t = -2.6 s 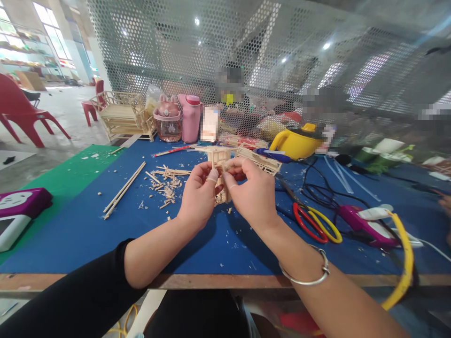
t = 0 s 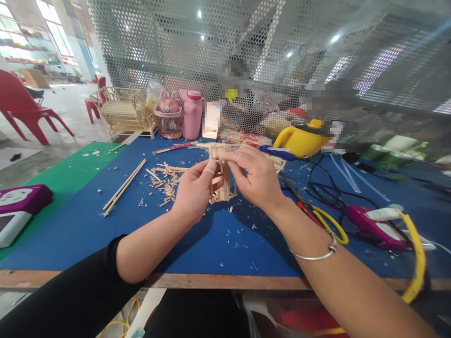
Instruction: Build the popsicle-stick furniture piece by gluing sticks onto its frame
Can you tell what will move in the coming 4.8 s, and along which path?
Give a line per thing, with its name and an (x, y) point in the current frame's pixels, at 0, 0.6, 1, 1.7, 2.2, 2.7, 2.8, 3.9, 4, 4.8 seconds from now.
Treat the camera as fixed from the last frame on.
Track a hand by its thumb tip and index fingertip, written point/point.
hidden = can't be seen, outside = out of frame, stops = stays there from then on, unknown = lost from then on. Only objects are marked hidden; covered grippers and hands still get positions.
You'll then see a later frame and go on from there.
left hand: (218, 159)/(225, 161) (229, 180)/(222, 167) (229, 174)/(230, 173) (227, 173)/(229, 171) (225, 172)/(225, 174) (226, 172)/(225, 171) (226, 173)/(226, 172) (229, 170)/(231, 173) (229, 170)/(230, 172) (223, 160)/(228, 164)
right hand: (232, 161)/(217, 159) (231, 161)/(218, 159) (228, 163)/(219, 161) (227, 163)/(220, 160) (230, 161)/(219, 160) (231, 161)/(217, 162) (231, 161)/(218, 161) (232, 165)/(227, 160) (237, 166)/(236, 153) (235, 164)/(238, 149)

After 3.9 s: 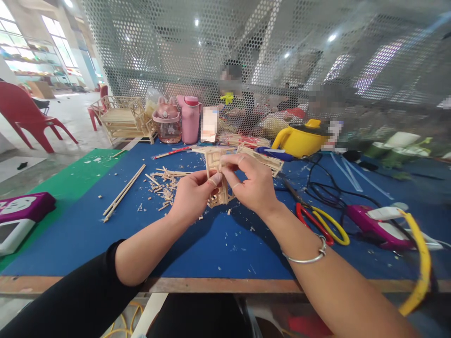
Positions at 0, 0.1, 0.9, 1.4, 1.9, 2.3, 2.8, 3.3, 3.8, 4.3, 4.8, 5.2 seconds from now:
left hand: (224, 173)/(226, 176) (223, 173)/(225, 175) (216, 164)/(222, 167) (222, 173)/(223, 166) (228, 186)/(228, 184) (226, 182)/(227, 184) (223, 178)/(222, 182) (220, 180)/(221, 184) (224, 179)/(224, 185) (225, 178)/(225, 185) (226, 177)/(224, 183) (227, 181)/(227, 181)
right hand: (227, 168)/(221, 163) (232, 169)/(230, 156) (230, 167)/(233, 152) (235, 164)/(237, 150) (237, 162)/(241, 151) (236, 165)/(241, 152) (234, 165)/(239, 152) (233, 165)/(238, 151) (236, 168)/(239, 152) (235, 168)/(241, 153) (229, 176)/(239, 150) (233, 176)/(240, 151)

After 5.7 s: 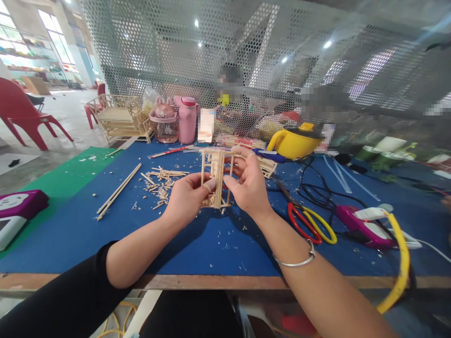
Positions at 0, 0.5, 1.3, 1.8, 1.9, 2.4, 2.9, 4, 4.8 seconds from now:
miniature wooden stick bench frame: (217, 178) (215, 177) (215, 179) (218, 178) (218, 177) (217, 190) (226, 196) (231, 196) (231, 195)
left hand: (220, 179)/(219, 181) (217, 175)/(216, 181) (218, 177)/(216, 180) (218, 181)/(223, 174) (217, 178)/(221, 173) (225, 172)/(229, 169) (217, 210)/(230, 187) (233, 204)/(242, 179) (227, 202)/(239, 178)
right hand: (224, 177)/(231, 152) (222, 174)/(232, 153) (228, 166)/(226, 152) (235, 169)/(233, 153) (234, 173)/(238, 160) (235, 206)/(230, 168) (230, 211)/(227, 195) (234, 203)/(228, 197) (237, 201)/(231, 200)

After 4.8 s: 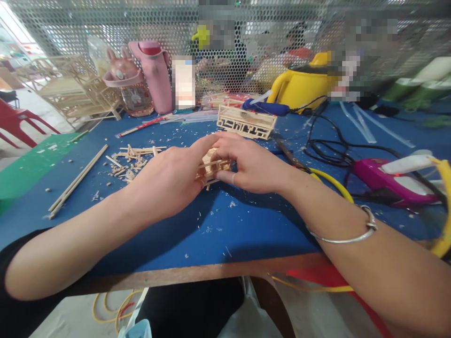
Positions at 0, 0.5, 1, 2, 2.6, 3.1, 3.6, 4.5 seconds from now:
left hand: (204, 174)/(218, 141) (200, 175)/(217, 140) (198, 176)/(213, 140) (204, 176)/(214, 153) (202, 175)/(217, 144) (201, 173)/(216, 147) (202, 174)/(213, 152) (199, 174)/(214, 149)
right hand: (219, 172)/(211, 172) (218, 173)/(208, 173) (217, 175)/(210, 175) (217, 182)/(208, 170) (225, 172)/(214, 170) (223, 174)/(213, 169) (218, 173)/(210, 167) (221, 174)/(208, 163)

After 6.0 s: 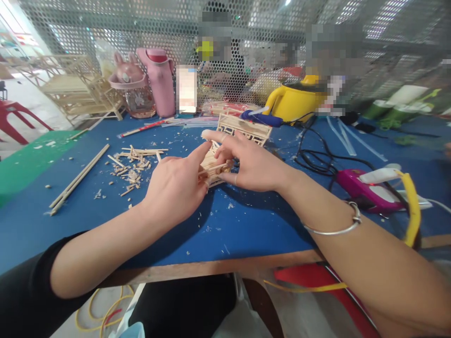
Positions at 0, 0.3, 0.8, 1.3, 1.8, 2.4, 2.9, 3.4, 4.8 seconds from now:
miniature wooden stick bench frame: (213, 165) (213, 166) (213, 166) (214, 166) (207, 161) (172, 157) (190, 156) (197, 150) (206, 150)
left hand: (204, 177)/(210, 144) (204, 176)/(210, 144) (204, 176)/(211, 145) (204, 176)/(210, 147) (199, 175)/(206, 147) (181, 180)/(175, 157) (192, 187)/(186, 153) (194, 171)/(204, 139) (201, 178)/(195, 144)
right hand: (222, 172)/(200, 138) (222, 175)/(203, 137) (223, 177)/(207, 140) (222, 176)/(207, 140) (218, 168)/(194, 136) (186, 159)/(94, 77) (202, 162)/(195, 128) (215, 155)/(206, 122) (230, 163)/(217, 128)

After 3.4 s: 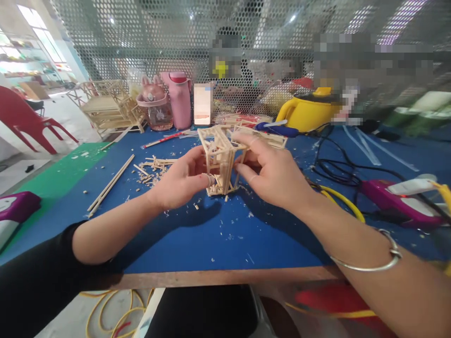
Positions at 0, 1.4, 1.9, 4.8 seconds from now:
red and yellow handled scissors: (316, 190) (316, 190) (316, 190) (282, 277)
left hand: (220, 181)/(228, 152) (224, 188)/(217, 156) (222, 176)/(211, 150) (223, 200)/(217, 157)
right hand: (237, 166)/(229, 136) (252, 174)/(242, 143) (251, 175)/(238, 146) (264, 268)/(270, 280)

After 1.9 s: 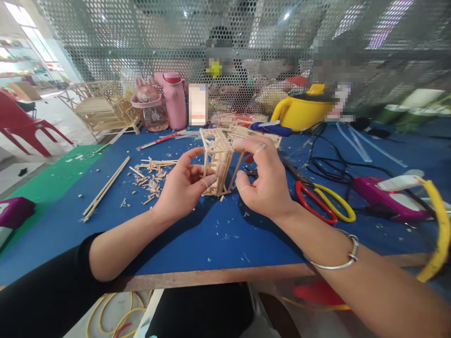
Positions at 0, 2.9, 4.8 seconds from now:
red and yellow handled scissors: (309, 188) (273, 275) outside
left hand: (217, 177)/(205, 151) (219, 200)/(212, 158) (274, 290)/(264, 320)
right hand: (246, 175)/(232, 147) (258, 267)/(264, 278) (273, 327)/(244, 308)

